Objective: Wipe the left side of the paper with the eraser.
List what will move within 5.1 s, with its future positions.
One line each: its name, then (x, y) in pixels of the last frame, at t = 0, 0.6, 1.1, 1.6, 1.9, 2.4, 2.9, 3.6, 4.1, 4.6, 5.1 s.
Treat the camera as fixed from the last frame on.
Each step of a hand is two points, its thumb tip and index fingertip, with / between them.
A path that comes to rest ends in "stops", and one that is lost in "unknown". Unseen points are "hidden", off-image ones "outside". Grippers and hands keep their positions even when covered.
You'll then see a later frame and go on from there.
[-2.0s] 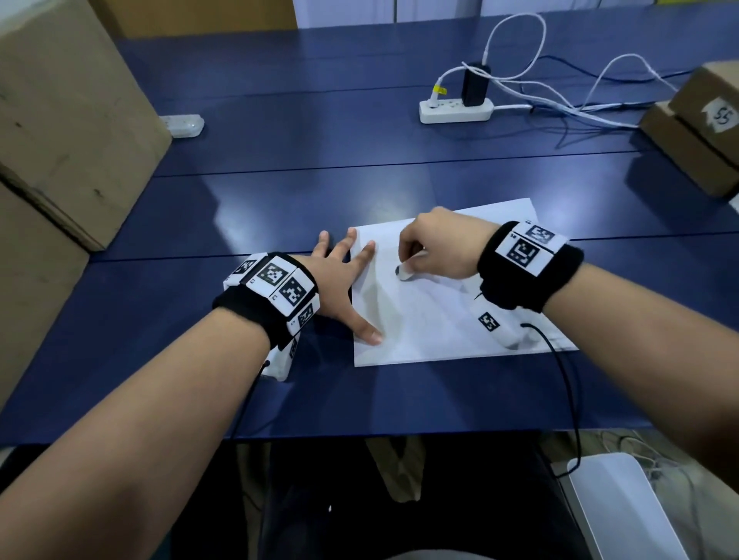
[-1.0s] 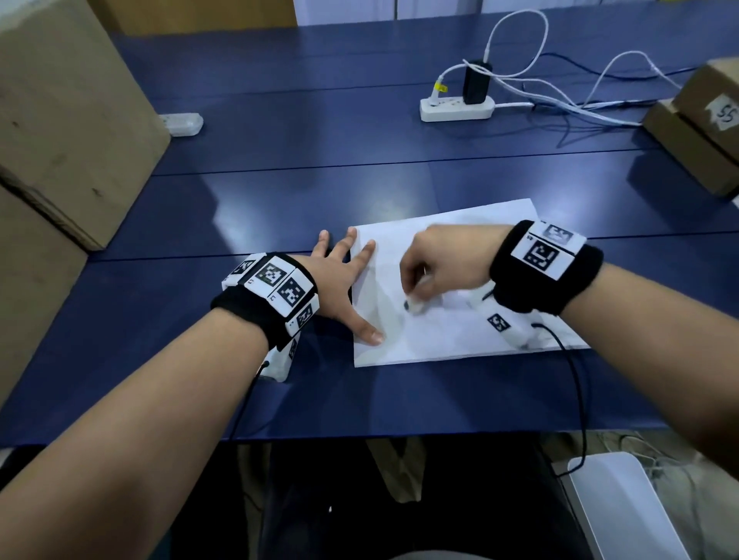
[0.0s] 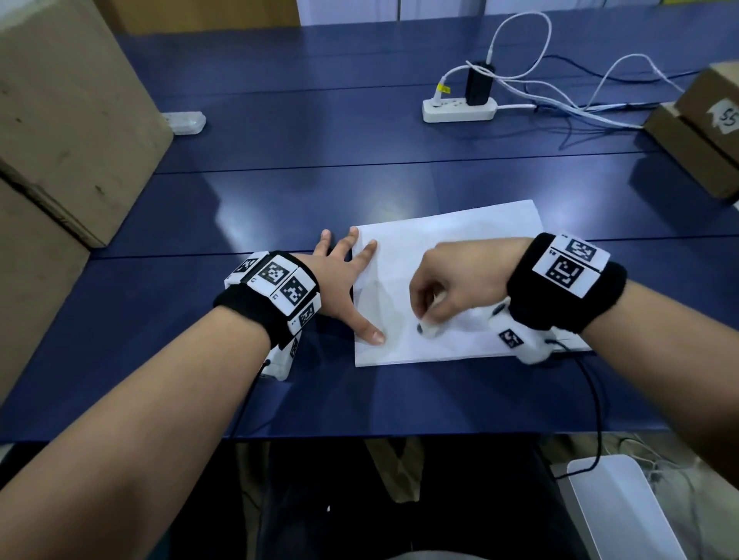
small white eraser: (428, 328) (416, 284) (424, 316) (432, 327) (437, 327) (431, 315) (422, 266) (425, 297) (427, 272) (438, 317) (430, 295)
left hand: (378, 346)/(372, 243) (380, 344)/(372, 240) (380, 345)/(395, 248) (396, 333)/(394, 249) stops
right hand: (422, 324)/(425, 315) (410, 287)/(415, 279) (418, 315)/(421, 306) (424, 325)/(424, 316) (430, 326)/(432, 315) (426, 312)/(427, 304) (416, 265)/(419, 259) (421, 294)/(422, 287) (422, 274)/(428, 267) (435, 316)/(434, 308) (426, 294)/(429, 285)

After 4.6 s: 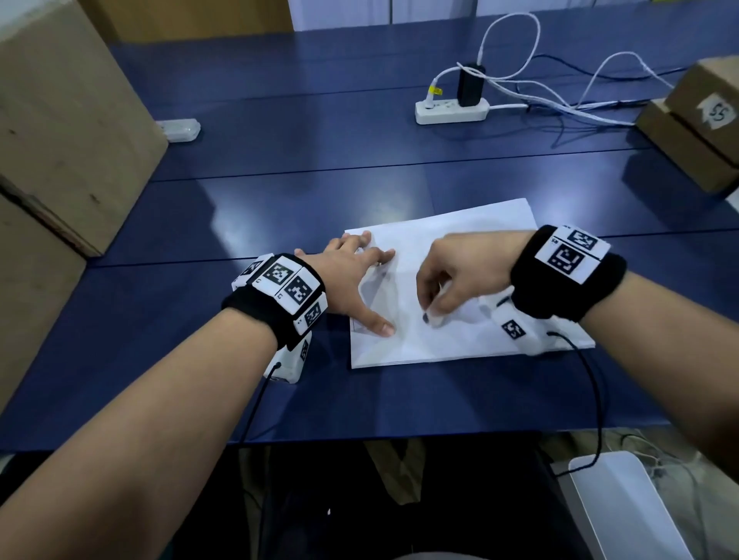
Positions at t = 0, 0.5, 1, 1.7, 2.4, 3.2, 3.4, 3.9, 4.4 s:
small white eraser: (433, 318) (425, 296) (430, 275) (435, 271) (439, 282) (441, 282) (441, 305) (435, 270) (444, 305)
right hand: (430, 317)/(429, 309) (421, 295)/(424, 286) (427, 276)/(430, 272) (431, 272)/(434, 267) (436, 279)/(439, 275) (438, 282)/(441, 278) (436, 300)/(437, 293) (433, 269)/(434, 266) (441, 302)/(443, 298)

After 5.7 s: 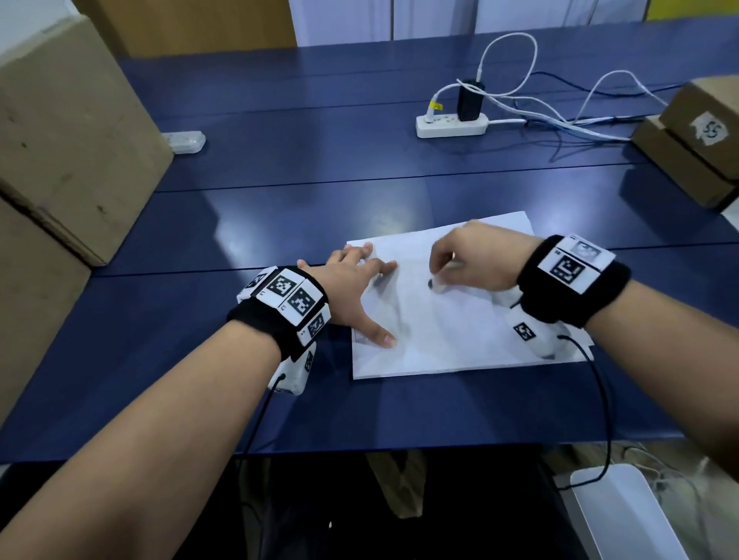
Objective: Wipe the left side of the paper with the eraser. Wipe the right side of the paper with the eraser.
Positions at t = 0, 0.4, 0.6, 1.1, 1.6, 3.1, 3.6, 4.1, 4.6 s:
small white eraser: (438, 284) (446, 286) (457, 333) (444, 311) (448, 311) (450, 241) (455, 266) (448, 242) (456, 248)
left hand: (392, 346)/(389, 262) (392, 345)/(390, 262) (392, 346)/(390, 262) (394, 346)/(392, 261) (426, 318)/(389, 261) (454, 311)/(418, 225) stops
right hand: (435, 282)/(437, 279) (443, 282)/(446, 281) (453, 330)/(452, 325) (444, 310)/(445, 307) (452, 304)/(438, 303) (451, 245)/(451, 237) (455, 266)/(454, 258) (448, 242)/(449, 239) (459, 246)/(454, 244)

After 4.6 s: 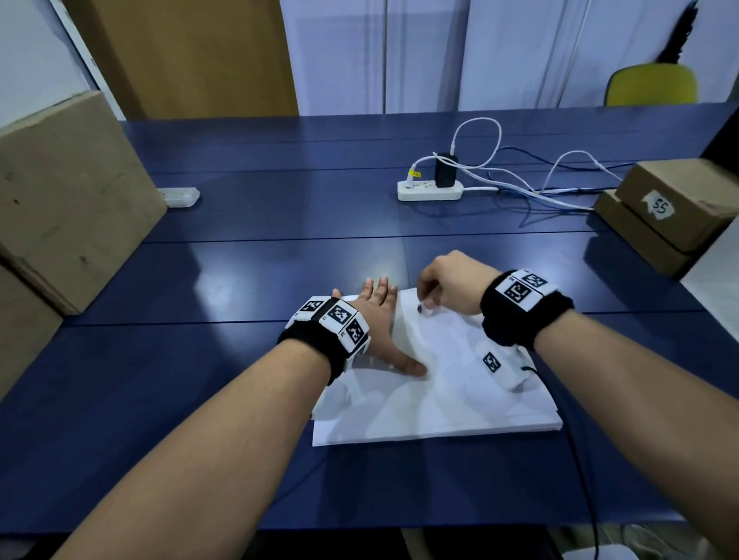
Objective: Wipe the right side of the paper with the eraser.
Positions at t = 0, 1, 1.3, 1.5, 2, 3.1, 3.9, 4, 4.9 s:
small white eraser: (426, 308) (426, 297) (427, 308) (428, 316) (419, 306) (430, 304) (439, 331) (434, 313) (441, 329)
left hand: (423, 374)/(390, 285) (419, 375)/(402, 285) (419, 376)/(402, 286) (419, 376)/(402, 286) (419, 375)/(402, 285) (420, 376)/(402, 286) (419, 376)/(400, 286) (419, 375)/(400, 285) (414, 378)/(408, 288)
right hand: (428, 307)/(424, 304) (424, 297)/(425, 292) (435, 300)/(428, 300) (428, 311)/(425, 309) (421, 308)/(417, 301) (430, 303)/(427, 300) (440, 323)/(436, 321) (435, 309)/(434, 306) (440, 323)/(437, 319)

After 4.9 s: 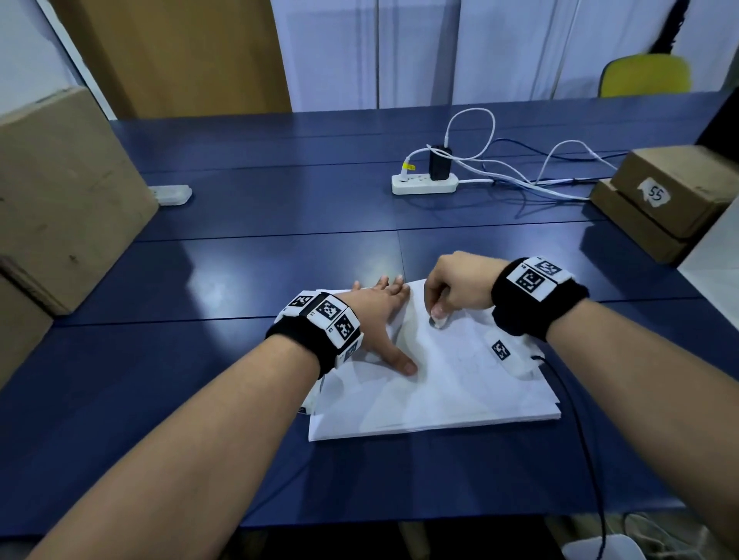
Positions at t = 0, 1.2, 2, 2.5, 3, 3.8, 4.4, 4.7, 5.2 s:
small white eraser: (438, 321) (432, 291) (434, 285) (449, 329) (439, 292) (438, 281) (439, 292) (451, 309) (448, 286)
left hand: (411, 371)/(404, 281) (424, 349)/(405, 298) (424, 350)/(411, 289) stops
right hand: (436, 315)/(433, 311) (431, 290)/(435, 285) (436, 280)/(441, 282) (451, 325)/(450, 321) (439, 292)/(444, 288) (438, 276)/(439, 276) (442, 288)/(442, 287) (451, 302)/(449, 301) (448, 281)/(448, 280)

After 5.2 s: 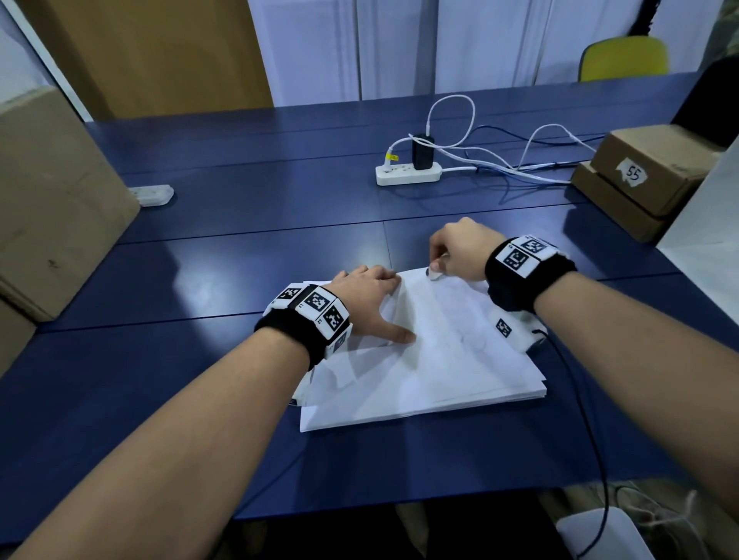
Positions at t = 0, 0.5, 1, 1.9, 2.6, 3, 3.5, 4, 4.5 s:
small white eraser: (434, 274) (444, 312) (440, 279) (445, 308) (448, 305) (444, 294) (438, 271) (450, 302) (448, 299)
left hand: (414, 338)/(399, 277) (415, 337)/(416, 284) stops
right hand: (434, 269)/(434, 268) (445, 305)/(444, 305) (440, 274)/(441, 274) (445, 302)/(444, 301) (447, 299)/(446, 298) (445, 286)/(445, 284) (438, 269)/(441, 266) (450, 297)/(453, 293) (447, 292)/(447, 291)

